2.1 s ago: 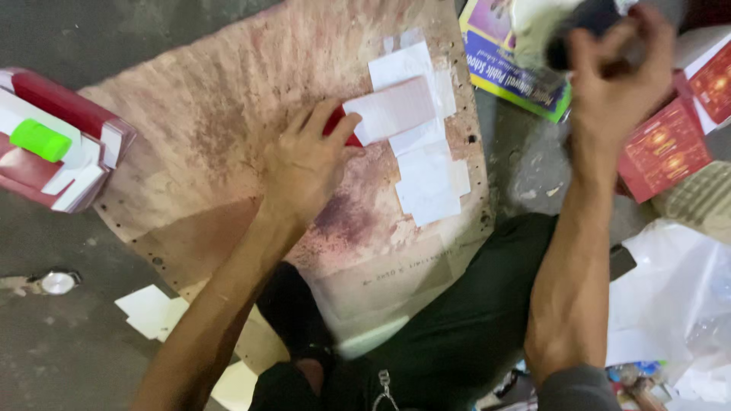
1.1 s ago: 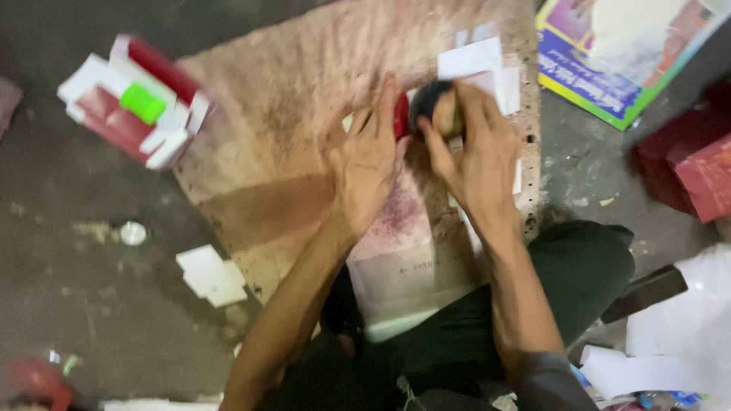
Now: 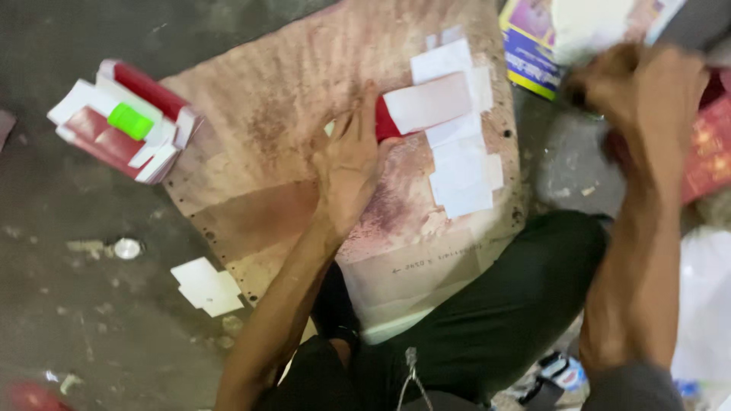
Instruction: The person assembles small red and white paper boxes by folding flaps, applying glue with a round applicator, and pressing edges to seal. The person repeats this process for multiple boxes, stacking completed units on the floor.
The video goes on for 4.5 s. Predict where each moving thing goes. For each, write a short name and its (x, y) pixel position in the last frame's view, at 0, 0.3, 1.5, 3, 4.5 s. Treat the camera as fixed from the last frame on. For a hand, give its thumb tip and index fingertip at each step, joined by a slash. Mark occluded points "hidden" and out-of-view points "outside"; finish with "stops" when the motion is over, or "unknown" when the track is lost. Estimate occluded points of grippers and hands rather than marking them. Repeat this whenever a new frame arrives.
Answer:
round black glue applicator with wooden handle: (594, 82) (471, 117) (484, 73) (487, 124) (586, 62)
left hand: (405, 145)/(372, 88) (405, 141)/(368, 81) (412, 148)/(379, 92) (407, 142)/(369, 84) (374, 120)/(373, 92)
right hand: (571, 89)/(608, 68) (444, 119)/(472, 76) (498, 103)/(498, 63) (462, 107)/(495, 80) (408, 142)/(474, 71)

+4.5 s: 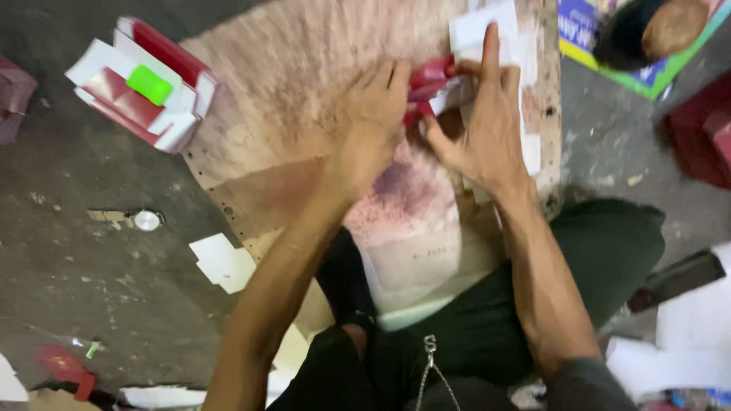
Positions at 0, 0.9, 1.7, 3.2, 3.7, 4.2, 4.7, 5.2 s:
bunch of red and white box papers: (429, 80) (276, 120) stops
bunch of red and white box papers: (440, 105) (475, 54) (387, 215) (366, 205) (362, 212) (388, 193) (382, 230) (377, 214)
left hand: (396, 93)/(394, 62) (451, 55)/(451, 33) (382, 217)/(373, 190) (356, 239)/(350, 209) (364, 235)/(350, 203) (381, 235)/(373, 200) (389, 239)/(374, 218) (381, 236)/(368, 211)
right hand: (430, 118)/(504, 35) (452, 128)/(486, 82) (398, 218)/(405, 216) (399, 180)/(405, 164) (378, 191)/(385, 175) (410, 180)/(423, 161) (405, 208)/(413, 192) (393, 199)/(404, 181)

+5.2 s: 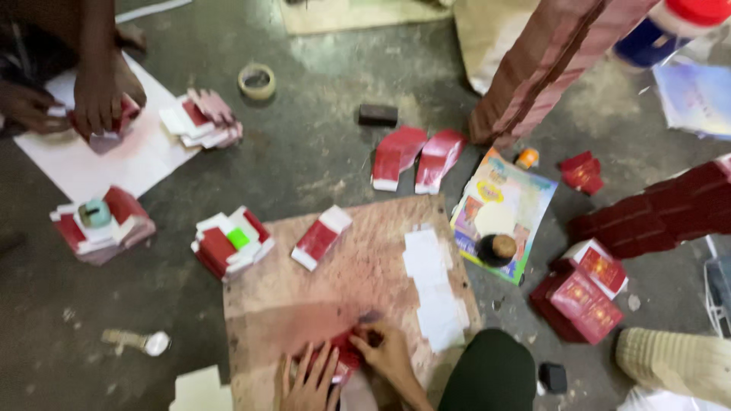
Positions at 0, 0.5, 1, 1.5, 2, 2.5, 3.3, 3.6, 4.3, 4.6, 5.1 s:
bunch of red and white box papers: (340, 354) (340, 349) (340, 353) (333, 353) (324, 353) (330, 348) (344, 365) (343, 370) (341, 381) (340, 363) (333, 366)
left hand: (341, 383)/(334, 350) (339, 386)/(332, 349) (339, 384)/(331, 348) (335, 386)/(328, 351) (333, 382)/(326, 348) (330, 381)/(324, 347) (342, 376)/(337, 355) (338, 393)/(330, 367) (345, 406)/(332, 368) (339, 400)/(329, 369) (333, 404)/(322, 370)
right hand: (354, 339)/(361, 327) (352, 340)/(362, 327) (356, 335)/(361, 323) (347, 340)/(353, 327) (343, 336)/(349, 322) (340, 335)/(348, 321) (357, 353)/(361, 339) (353, 363)/(356, 344) (357, 358)/(360, 345) (349, 358)/(357, 343) (337, 367)/(341, 347)

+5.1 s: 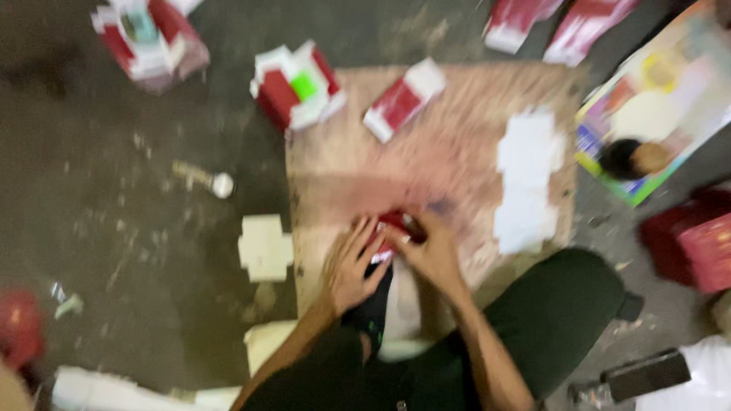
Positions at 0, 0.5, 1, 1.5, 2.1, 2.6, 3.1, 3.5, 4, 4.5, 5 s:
bunch of red and white box papers: (392, 233) (379, 222) (379, 230) (380, 235) (377, 227) (373, 220) (373, 219) (374, 221) (372, 230) stops
left hand: (384, 266)/(380, 234) (377, 263)/(377, 233) (374, 267)/(371, 235) (375, 268)/(369, 236) (374, 266)/(368, 236) (375, 266)/(365, 235) (379, 265)/(364, 236) (381, 267)/(361, 234) (377, 268)/(359, 236) (379, 269)/(358, 236) (371, 261)/(352, 230)
right hand: (395, 235)/(403, 217) (395, 225)/(406, 212) (396, 229)/(402, 217) (396, 231)/(400, 219) (387, 235)/(396, 218) (386, 231)/(395, 216) (387, 227)/(394, 213) (384, 228)/(390, 213) (383, 230)/(391, 213) (382, 228)/(388, 205) (382, 230)/(388, 212)

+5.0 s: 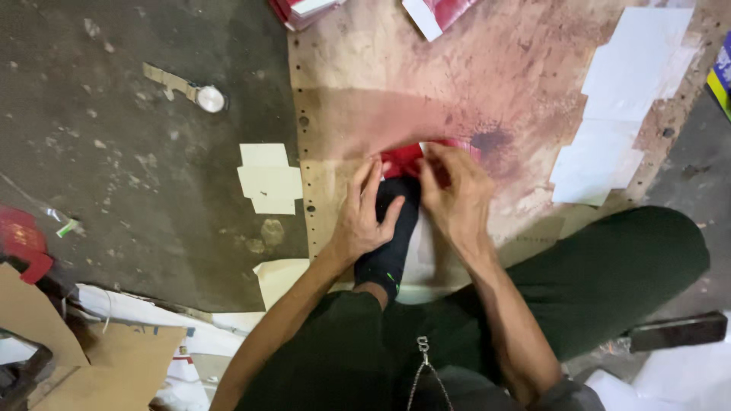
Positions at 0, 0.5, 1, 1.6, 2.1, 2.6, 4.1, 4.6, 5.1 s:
bunch of red and white box papers: (436, 15) (436, 15) (436, 15) outside (415, 204) (427, 207) (426, 168) (426, 167) (422, 180)
bunch of red and white box papers: (407, 161) (444, 159) (451, 159) stops
left hand: (400, 191)/(381, 153) (434, 210)/(437, 159) (451, 50)/(447, 10) outside (405, 195)/(405, 169) (395, 196)/(408, 165) (403, 201)/(415, 168) stops
right hand: (418, 157)/(430, 133) (455, 162)/(471, 139) (510, 152)/(527, 133) (490, 169)/(508, 149) (432, 201)/(441, 193) (419, 190)/(430, 194) (448, 161)/(470, 146) (449, 160)/(466, 145) (443, 161)/(463, 143)

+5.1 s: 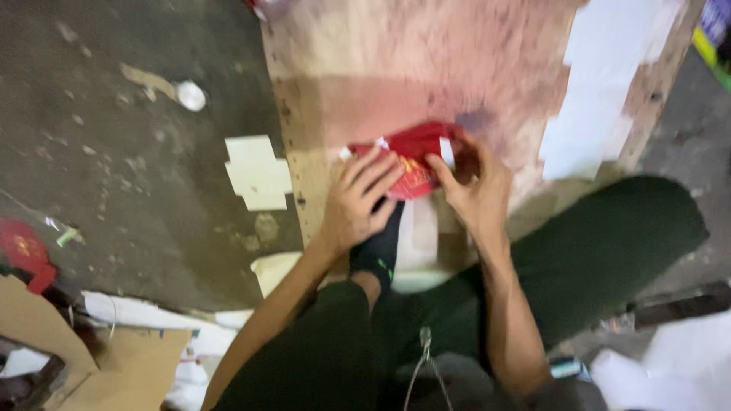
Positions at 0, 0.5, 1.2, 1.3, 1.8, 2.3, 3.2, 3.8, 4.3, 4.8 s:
bunch of red and white box papers: (409, 168) (408, 161) (413, 153) (413, 168) (409, 176) (403, 164) (406, 159) (407, 181) (405, 167) (404, 162)
right hand: (435, 151)/(454, 132) (438, 152)/(456, 131) (427, 166)/(454, 134) (439, 153)/(458, 135) (431, 157)/(451, 142) (431, 157)/(450, 135) (430, 164)/(451, 147) (426, 163)/(444, 147) stops

